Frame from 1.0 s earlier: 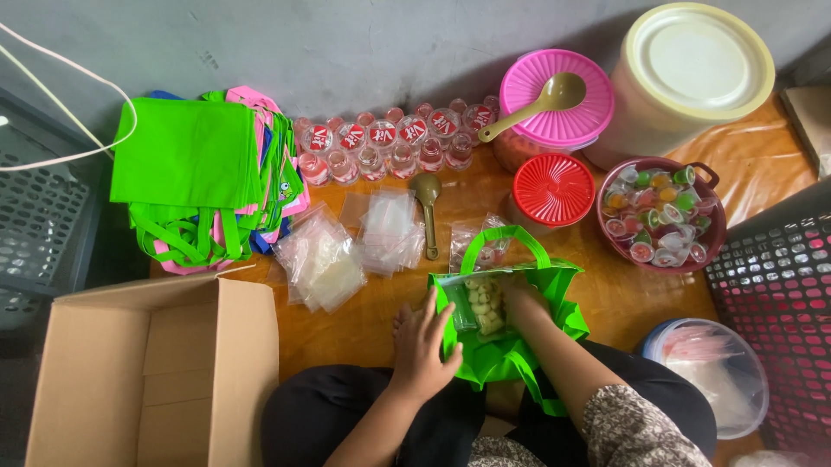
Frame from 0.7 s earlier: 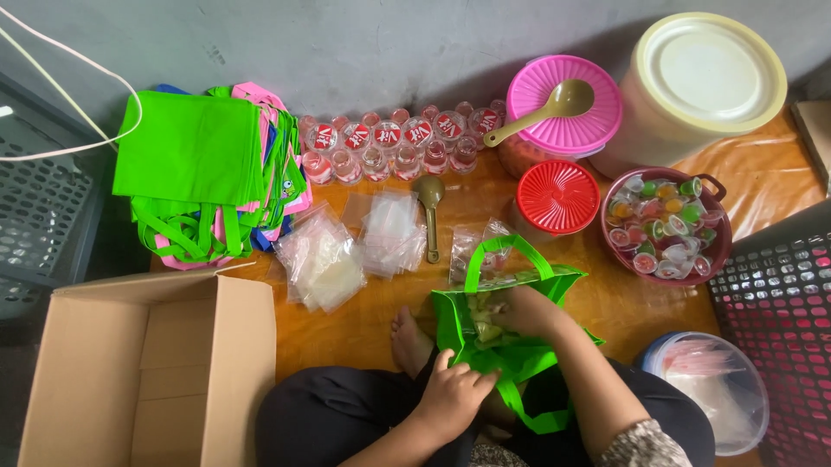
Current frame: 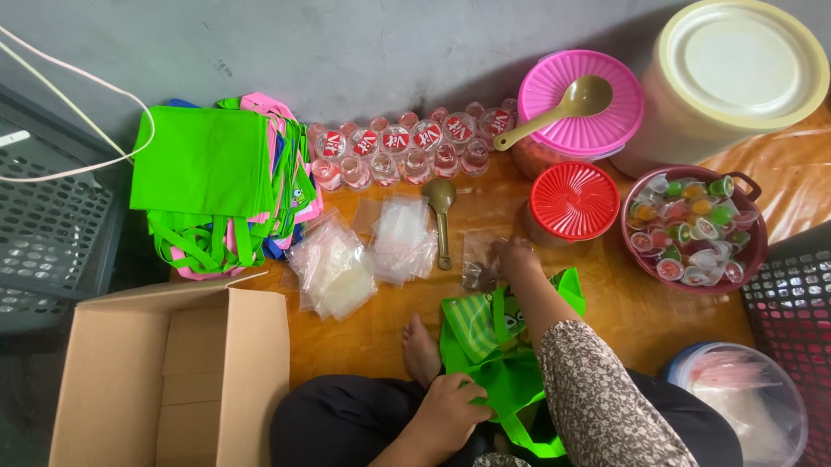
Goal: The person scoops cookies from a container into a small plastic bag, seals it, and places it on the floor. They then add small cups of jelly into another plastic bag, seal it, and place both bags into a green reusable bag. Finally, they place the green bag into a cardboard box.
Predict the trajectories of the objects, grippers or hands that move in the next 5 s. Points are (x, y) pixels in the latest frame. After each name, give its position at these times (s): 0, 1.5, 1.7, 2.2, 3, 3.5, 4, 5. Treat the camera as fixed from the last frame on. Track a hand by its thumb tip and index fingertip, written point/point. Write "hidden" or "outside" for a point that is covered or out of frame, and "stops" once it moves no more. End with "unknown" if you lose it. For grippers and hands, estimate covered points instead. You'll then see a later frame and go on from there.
green reusable bag with frog print: (500, 348) (517, 353) (507, 352) (498, 335) (517, 352) (515, 342) (528, 350) (526, 347)
small clear packet of brown snacks: (488, 269) hidden (496, 358) hidden hidden hidden hidden hidden
small clear packet of brown snacks: (475, 257) (475, 257) (475, 257) (468, 267) (508, 352) hidden hidden hidden
left hand: (481, 411)/(494, 418) (492, 425)/(490, 420) (496, 423)/(500, 421) (485, 416)/(488, 409) (492, 425)/(497, 423) (500, 427)/(487, 417) (507, 349)/(507, 325) (516, 321)/(522, 321)
right hand: (503, 269)/(498, 243) (472, 352)/(471, 350) (489, 232)/(487, 221) (466, 280)/(479, 274) (533, 359)/(526, 353) (541, 346)/(528, 335) (536, 363)/(532, 360) (533, 316)/(539, 323)

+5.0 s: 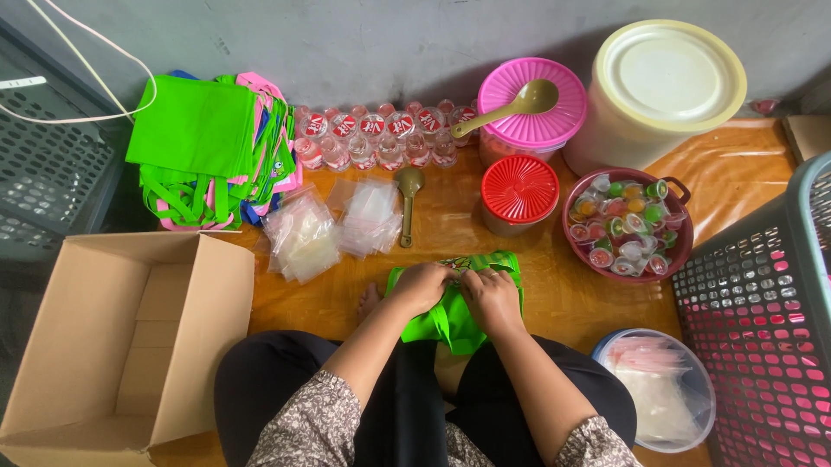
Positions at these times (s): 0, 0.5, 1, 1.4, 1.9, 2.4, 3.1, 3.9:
green reusable bag with frog print: (454, 305) (458, 300) (448, 256) (186, 276) (40, 386) (82, 385) (139, 388) hidden
left hand: (446, 279)/(454, 283) (447, 290)/(450, 288) (423, 278)/(424, 295) (180, 312)/(191, 308) (38, 404)/(30, 398) (49, 387)/outside (164, 377)/(144, 358) (302, 271)/(307, 261)
right hand: (464, 278)/(468, 285) (469, 281)/(465, 285) (421, 331)/(445, 276) (261, 314)/(227, 279) (127, 374)/(62, 373) (173, 398)/(164, 399) (160, 373)/(181, 352) (559, 175)/(556, 177)

